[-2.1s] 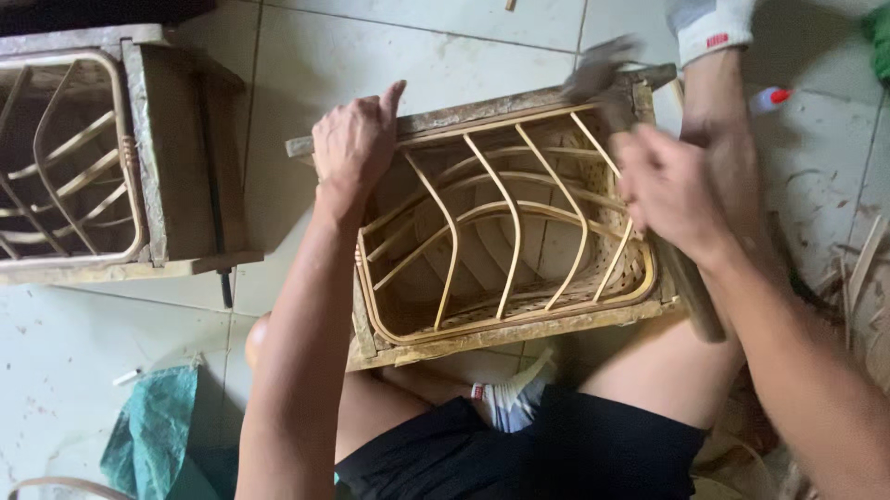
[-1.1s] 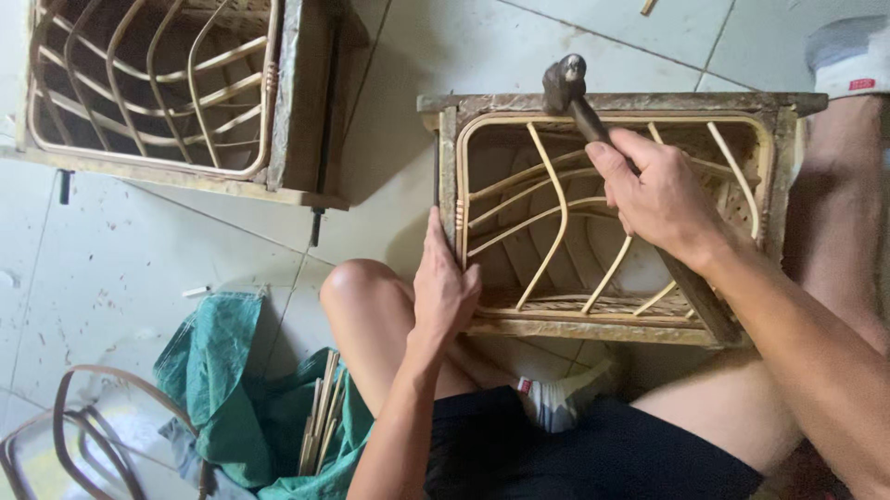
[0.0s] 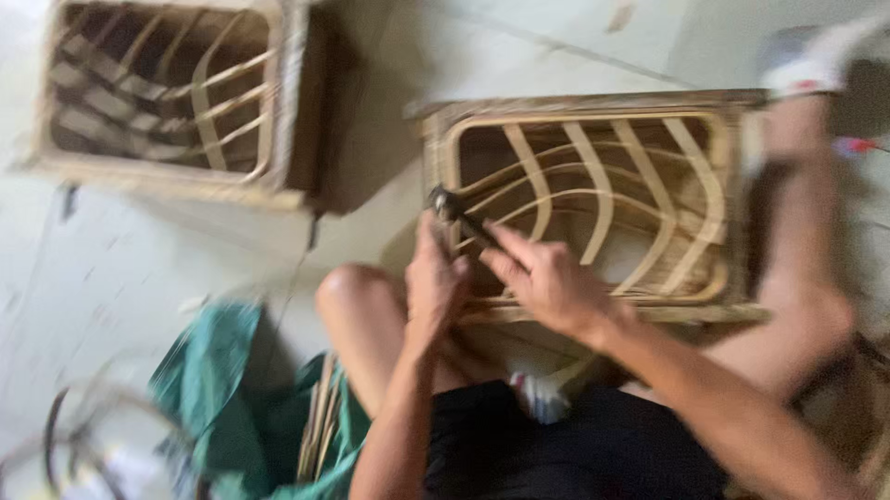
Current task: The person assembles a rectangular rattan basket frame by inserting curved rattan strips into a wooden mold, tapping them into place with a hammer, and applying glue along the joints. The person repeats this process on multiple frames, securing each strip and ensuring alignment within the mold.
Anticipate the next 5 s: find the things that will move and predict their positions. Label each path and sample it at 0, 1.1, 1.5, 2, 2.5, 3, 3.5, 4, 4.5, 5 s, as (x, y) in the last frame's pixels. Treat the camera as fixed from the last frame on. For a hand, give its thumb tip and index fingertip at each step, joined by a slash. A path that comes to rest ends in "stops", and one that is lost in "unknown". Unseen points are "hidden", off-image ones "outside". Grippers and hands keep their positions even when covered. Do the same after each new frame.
wooden mold with rattan basket frame: (591, 208) (557, 143) (581, 184) (581, 188) (579, 187) (589, 177) (601, 178) (599, 175) (587, 181) (558, 190)
hammer with wooden handle: (528, 264) (762, 238) (734, 380) (661, 422) (739, 412) (682, 408) (554, 324) (608, 379) (775, 457) (726, 456)
left hand: (458, 259)/(431, 213) (538, 262)/(490, 219) (487, 285)/(471, 247) (489, 298)/(468, 270) (488, 298)/(471, 273) (455, 292)/(464, 276) (458, 288)/(476, 270) (474, 286)/(474, 273) (471, 290)/(473, 277) (453, 304)/(460, 298)
right hand: (494, 257)/(487, 226) (746, 179)/(744, 189) (714, 339)/(712, 330) (634, 393)/(633, 390) (717, 377)/(710, 390) (663, 389)/(660, 397) (520, 301)/(518, 298) (580, 356)/(571, 343) (769, 419)/(789, 418) (753, 435)/(730, 432)

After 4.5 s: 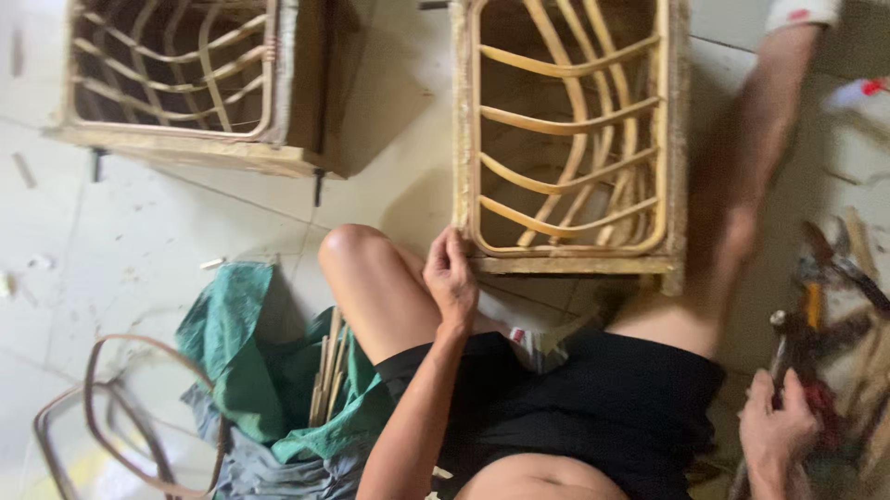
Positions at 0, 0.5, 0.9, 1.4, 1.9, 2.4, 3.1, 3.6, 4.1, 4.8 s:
wooden mold with rattan basket frame: (570, 125) (560, 138) (554, 142) (566, 132) (572, 124) (570, 107) (571, 110) (566, 109) stops
hammer with wooden handle: (765, 403) (714, 404) (737, 322) stops
red-handled pliers: (820, 396) (820, 396) (821, 397) (830, 413) (749, 235) (539, 138) (517, 130) (546, 194) (521, 185) (527, 234)
left hand: (455, 237)/(458, 227) (436, 249)/(445, 246) (435, 247)/(439, 240) (450, 242)/(454, 239) (471, 169)/(459, 150) (478, 171)/(465, 149) (482, 173)/(462, 152) (475, 236)/(463, 214) (479, 222)/(462, 202) (491, 245)/(463, 222)
right hand: (761, 369)/(783, 369) (745, 386)/(723, 386) (809, 369)/(825, 359) (813, 403)/(840, 415) (734, 268)/(714, 230) (577, 171)/(568, 160) (556, 162)/(568, 155) (589, 225)/(585, 216) (565, 206)/(567, 207) (563, 262)/(562, 245)

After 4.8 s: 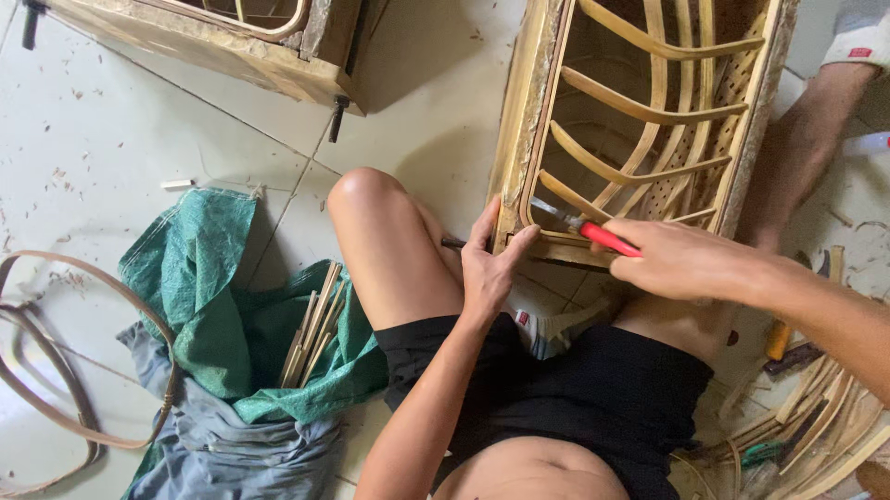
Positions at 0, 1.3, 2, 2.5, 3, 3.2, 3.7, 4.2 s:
red-handled pliers: (595, 232) (643, 247) (750, 186) outside outside outside outside (866, 76)
left hand: (533, 231)/(500, 199) (508, 236)/(486, 211) (505, 60)/(496, 52) outside outside outside (567, 5)/outside (526, 244)/(524, 212)
right hand: (616, 265)/(610, 246) (663, 293)/(641, 252) (767, 242)/(728, 200) (669, 14)/(646, 15) (657, 2)/(651, 10) (653, 7)/(661, 17) outside (824, 112)/(851, 114)

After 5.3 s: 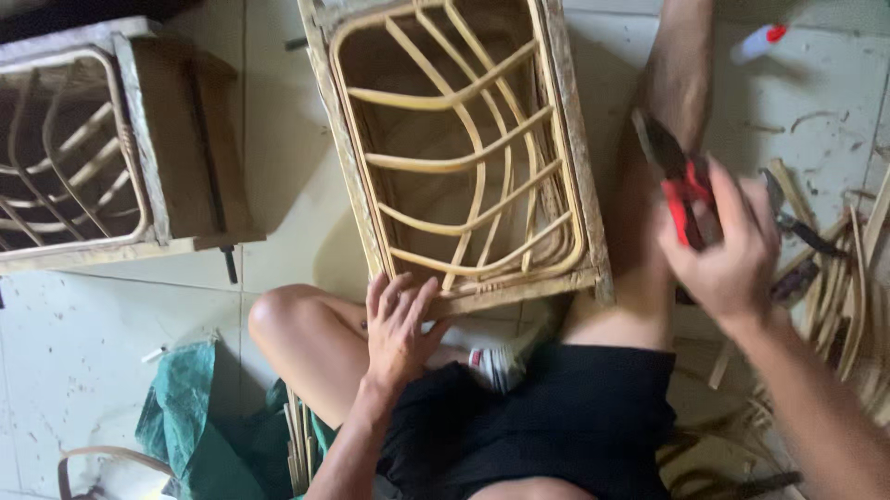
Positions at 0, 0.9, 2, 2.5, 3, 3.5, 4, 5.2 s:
wooden mold with rattan basket frame: (459, 150) (459, 170) (440, 176) (457, 171) (465, 169) (466, 166) (466, 162) (461, 159)
hammer with wooden handle: (684, 297) (684, 297) (684, 297) (709, 383) (628, 353) (640, 351) (661, 335) (729, 399)
red-handled pliers: (679, 187) (688, 293) (707, 268) stops
left hand: (447, 317)/(433, 279) (413, 310)/(387, 291) (495, 289)/(504, 299) (489, 284)/(501, 292) (497, 285)/(503, 282) (497, 288)/(502, 285) (362, 323)/(377, 317) (554, 309)/(548, 274)
right hand: (677, 214)/(711, 176) (663, 312)/(708, 283) (744, 309)/(752, 305) (693, 345)/(704, 333) (612, 331)/(611, 321) (622, 320)/(624, 312) (636, 312)/(639, 316) (699, 357)/(716, 343)

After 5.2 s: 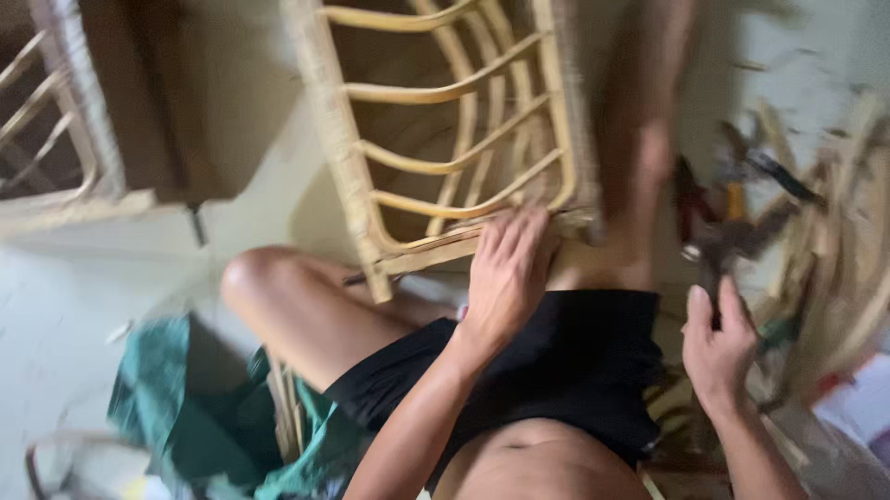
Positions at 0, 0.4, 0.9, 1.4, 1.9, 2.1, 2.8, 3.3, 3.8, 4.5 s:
wooden mold with rattan basket frame: (442, 94) (423, 96) (418, 70) (461, 115) (452, 107) (450, 106) (455, 117) (432, 115) (460, 111) (444, 131)
hammer with wooden handle: (720, 326) (659, 325) (672, 256) stops
red-handled pliers: (694, 206) (694, 206) (687, 209) (696, 207) (485, 216) (466, 217) (618, 195) (550, 237) (713, 146) (688, 181)
left hand: (546, 249)/(539, 211) (592, 223)/(559, 194) (469, 223)/(463, 219) (433, 274)/(430, 285) (443, 262)/(429, 280) (450, 260)/(431, 280) (439, 272)/(429, 284) (446, 274)/(430, 279) (495, 277)/(483, 281) (342, 220)/(295, 207)
right hand: (688, 291)/(704, 277) (665, 302)/(649, 297) (687, 222)/(706, 206) (681, 236)/(670, 220) (537, 201)/(498, 193) (517, 195)/(502, 191) (630, 247)/(621, 212) (545, 266)/(551, 276) (689, 173)/(716, 177) outside

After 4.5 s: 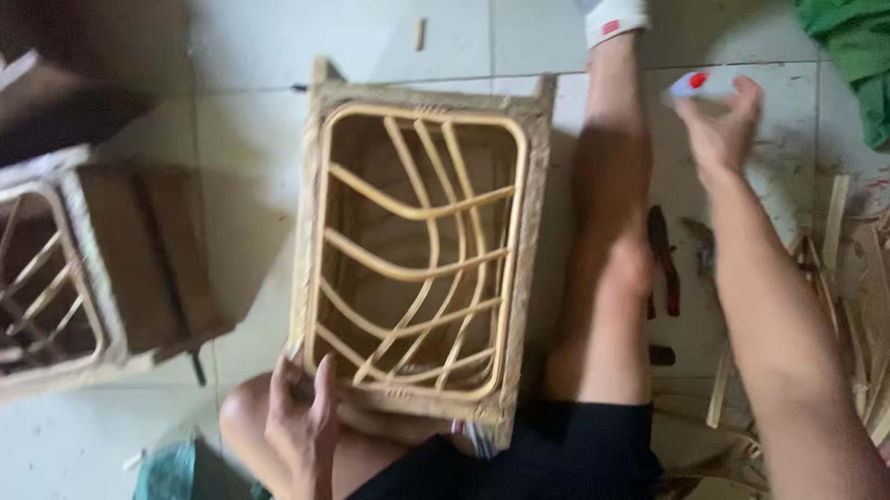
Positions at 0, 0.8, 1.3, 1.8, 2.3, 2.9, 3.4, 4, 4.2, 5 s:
wooden mold with rattan basket frame: (420, 253) (434, 239) stops
small glue bottle with red cap: (686, 87) (468, 107) (437, 99) (436, 91) (467, 94) (500, 96) (521, 95) (549, 94) (566, 96) (559, 208)
left hand: (325, 357)/(283, 346) (350, 349)/(299, 331) (344, 351)/(303, 330) (345, 352)/(304, 330) (346, 354)/(303, 332) (347, 354)/(299, 332) (344, 353)/(295, 332) stops
right hand: (673, 87)/(748, 39) (461, 135)/(474, 96) (446, 123)/(445, 89) (448, 106)/(448, 78) (476, 113)/(478, 83) (506, 118)/(513, 87) (526, 113)/(532, 88) (552, 113)/(561, 82) (569, 114)/(576, 86) (556, 205)/(557, 219)

